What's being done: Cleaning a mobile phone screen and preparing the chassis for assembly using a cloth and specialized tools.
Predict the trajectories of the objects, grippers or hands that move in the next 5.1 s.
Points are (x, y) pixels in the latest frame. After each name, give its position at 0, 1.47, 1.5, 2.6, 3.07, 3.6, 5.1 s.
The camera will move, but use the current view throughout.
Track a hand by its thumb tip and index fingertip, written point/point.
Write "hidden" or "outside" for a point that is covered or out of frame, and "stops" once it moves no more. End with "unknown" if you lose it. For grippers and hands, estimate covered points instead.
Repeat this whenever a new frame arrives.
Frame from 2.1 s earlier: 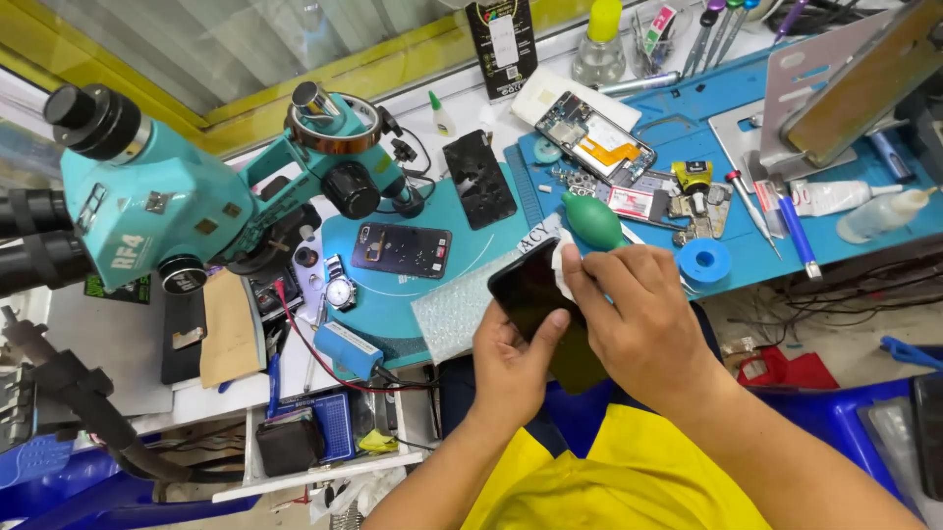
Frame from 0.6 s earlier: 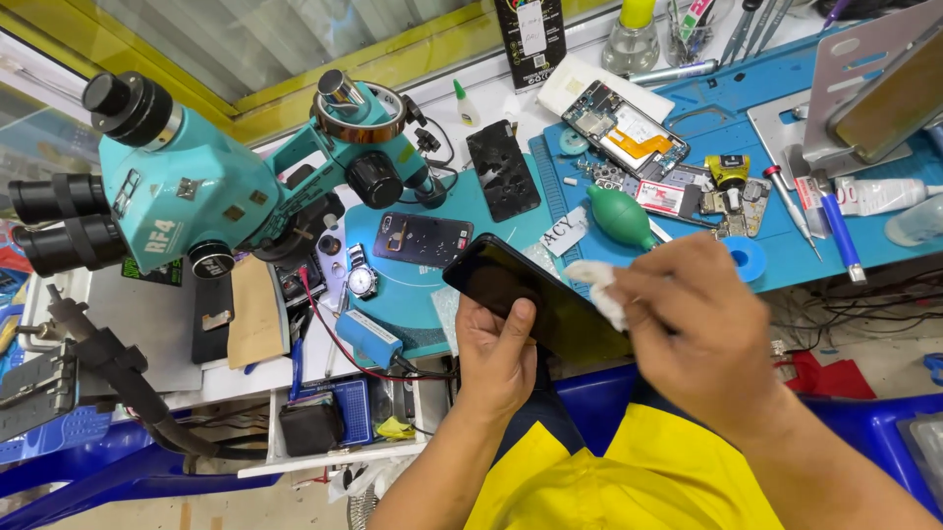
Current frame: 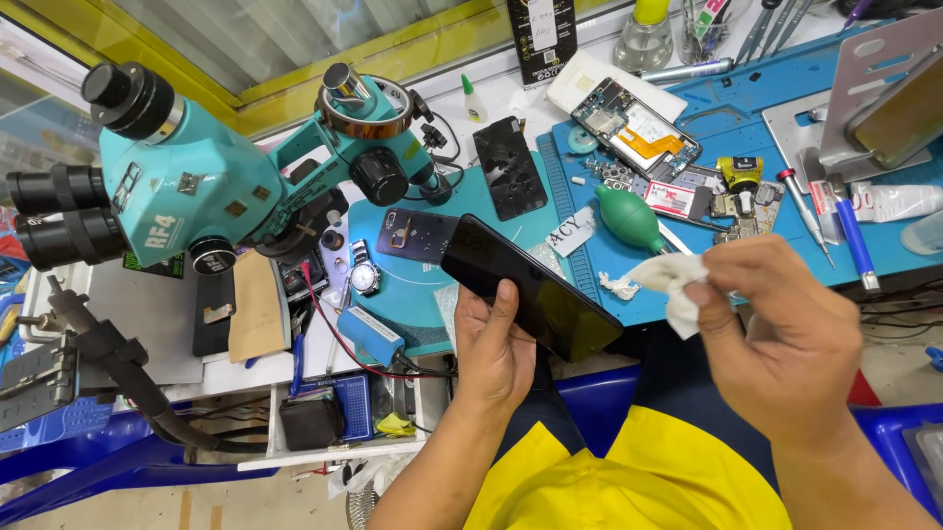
black smartphone: (530, 289) (514, 295) (511, 296) (491, 309) (510, 319) (543, 328) (533, 344)
white cleaning tissue: (666, 283) (585, 295) (581, 299) (569, 277) stops
left hand: (509, 286)/(488, 243) (510, 296)/(487, 275) (514, 295)/(490, 279) (481, 319)/(455, 283) (474, 326)/(488, 302) (512, 332)/(544, 323) (558, 361)/(547, 286)
right hand: (695, 283)/(707, 292) (580, 302)/(579, 309) (582, 301)/(579, 306) (523, 335)/(530, 283) (526, 351)/(537, 286) (560, 327)/(547, 305) (546, 363)/(545, 344)

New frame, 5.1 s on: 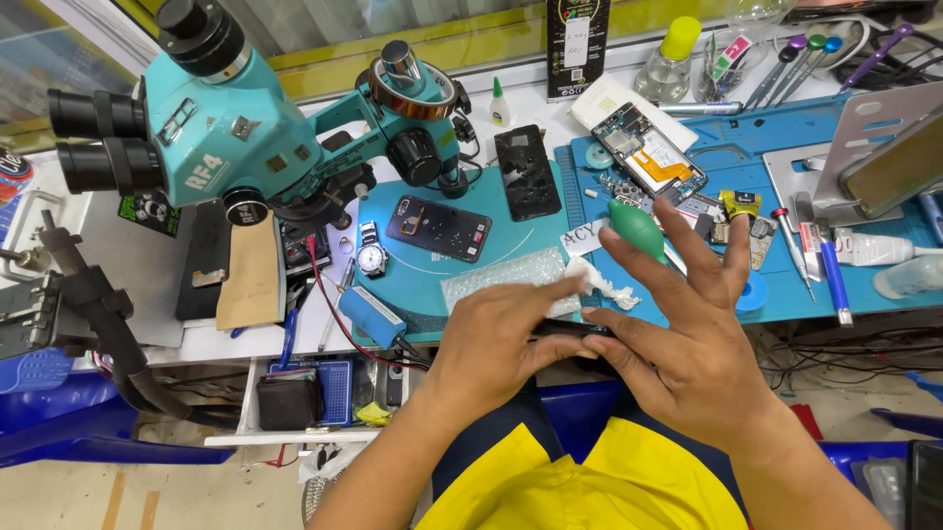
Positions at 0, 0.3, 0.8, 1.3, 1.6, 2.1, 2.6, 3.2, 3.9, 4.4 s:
black smartphone: (569, 328) (577, 317) (568, 308) (581, 322) (568, 330) (563, 332) (563, 335) (521, 302) (509, 299) (538, 310)
left hand: (588, 348)/(584, 277) (595, 325)/(585, 256) (556, 306)/(553, 278) (571, 313)/(574, 284) (558, 299)/(556, 274) (558, 309)/(558, 283) (560, 318)/(563, 294) (479, 266)/(470, 240) (471, 270)/(460, 241) (491, 289)/(491, 270)
right hand: (589, 342)/(583, 328) (589, 329)/(574, 293) (712, 286)/(743, 231) (618, 325)/(567, 292) (616, 322)/(628, 258) (607, 353)/(592, 293) (598, 381)/(583, 304) (531, 408)/(546, 297) (536, 394)/(546, 300) (549, 327)/(572, 332)

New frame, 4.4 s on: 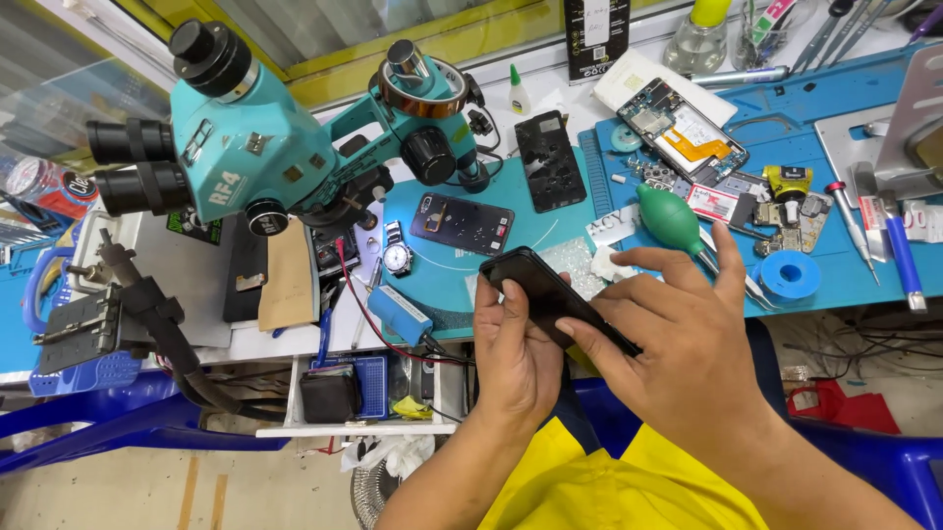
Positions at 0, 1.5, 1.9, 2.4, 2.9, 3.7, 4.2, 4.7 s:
black smartphone: (557, 305) (553, 309) (559, 306) (536, 298) (548, 307) (606, 326) (593, 332) (591, 324)
left hand: (509, 284)/(510, 264) (544, 285)/(522, 274) (540, 277)/(520, 269) (512, 278)/(494, 257) (532, 296)/(511, 269) (597, 308)/(576, 281) (593, 319)/(586, 314) (591, 335)/(591, 312)
right hand: (566, 323)/(592, 328) (591, 311)/(597, 324) (620, 218)/(593, 295) (621, 337)/(602, 290) (591, 327)/(611, 327) (635, 271)/(655, 291) (628, 307)/(646, 321) (634, 327)/(623, 325)

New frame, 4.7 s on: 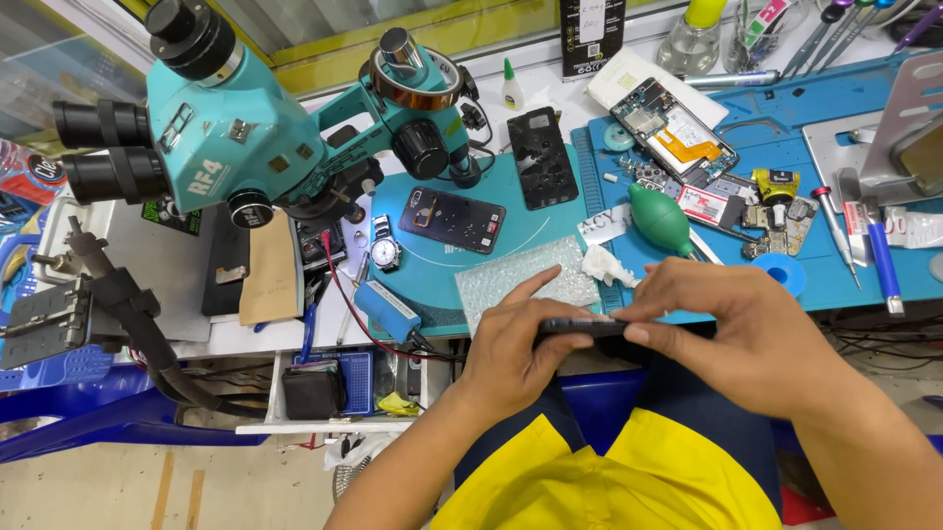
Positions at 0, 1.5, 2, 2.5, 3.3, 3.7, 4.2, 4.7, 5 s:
black smartphone: (586, 327) (599, 318) (598, 320) (593, 337) (608, 345) (607, 302) (541, 249) (549, 264) (545, 271)
left hand: (587, 337)/(586, 314) (606, 327)/(600, 311) (601, 327)/(599, 317) (600, 314)/(584, 312) (618, 326)/(595, 317) (639, 321)/(594, 206) (549, 258)/(555, 245) (567, 278)/(550, 256) (570, 285)/(556, 262)
right hand: (629, 331)/(618, 327) (636, 300)/(616, 307) (632, 322)/(611, 319) (593, 282)/(623, 308) (599, 276)/(644, 317) (622, 293)/(623, 281) (607, 318)/(615, 300) (595, 262)/(636, 317) (596, 292)/(608, 304)

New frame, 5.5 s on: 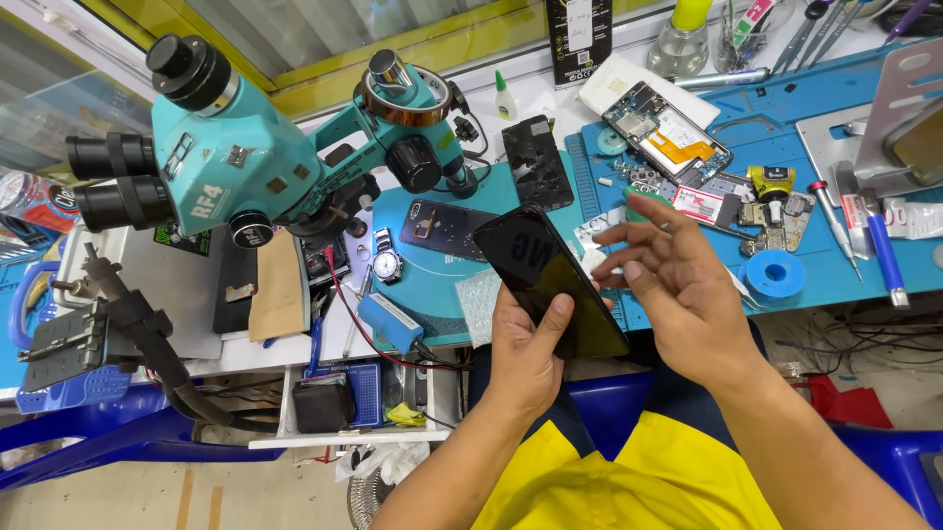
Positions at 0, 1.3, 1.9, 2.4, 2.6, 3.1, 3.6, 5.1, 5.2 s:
black smartphone: (550, 283) (584, 309) (587, 319) (596, 329) (588, 328) (563, 332) (557, 337) (564, 307) (571, 308)
left hand: (571, 296)/(560, 271) (580, 322)/(578, 297) (584, 333)/(571, 332) (585, 344)/(572, 332) (576, 350)/(552, 339) (556, 342)/(539, 334) (540, 346)/(541, 338) (505, 329)/(537, 306) (525, 325)/(536, 321)
right hand: (634, 267)/(629, 200) (649, 276)/(634, 269) (625, 273)/(682, 305) (609, 281)/(598, 280) (595, 298)/(605, 301) (562, 330)/(621, 320) (566, 334)/(619, 318) (603, 308)/(616, 307) (612, 309)/(617, 314)

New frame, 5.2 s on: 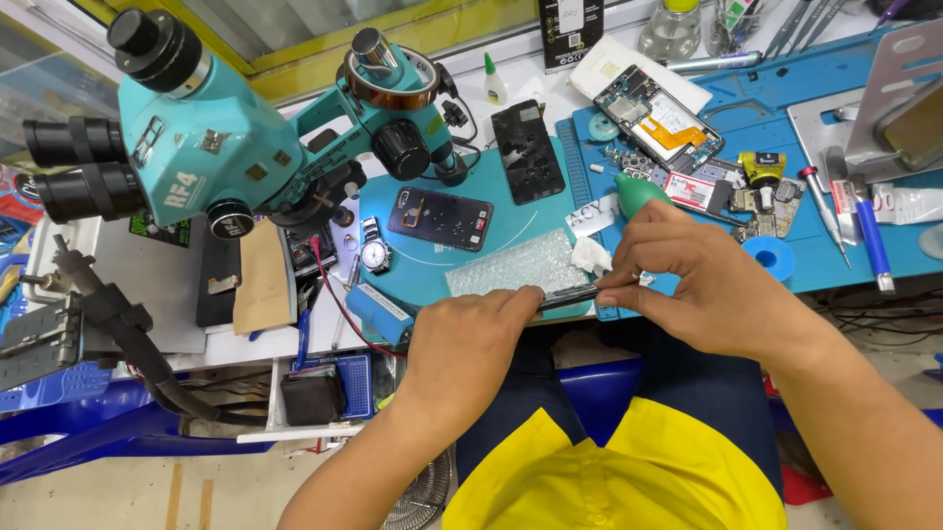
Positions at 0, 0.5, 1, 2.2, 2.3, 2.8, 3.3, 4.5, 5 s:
black smartphone: (560, 299) (557, 301) (539, 309) (312, 364) (314, 374) (365, 357) (463, 292) (474, 292) (475, 291)
SIM tray with red and white card: (480, 221) (480, 221) (480, 221) (470, 224) (468, 224) (467, 226) (489, 244) (485, 250) (482, 255)
left hand: (514, 316)/(525, 312) (545, 314)/(534, 313) (534, 315)/(538, 297) (290, 372)/(250, 362) (283, 371)/(264, 354) (323, 342)/(325, 322) (463, 265)/(465, 257) (474, 258)/(476, 260) (474, 261)/(475, 261)
right hand: (602, 299)/(607, 304) (512, 322)/(558, 268) (618, 328)/(646, 341) (466, 244)/(478, 221) (465, 244)/(476, 223) (466, 242)/(474, 225) (479, 264)/(499, 238) (490, 249)/(498, 247) (490, 249)/(496, 246)

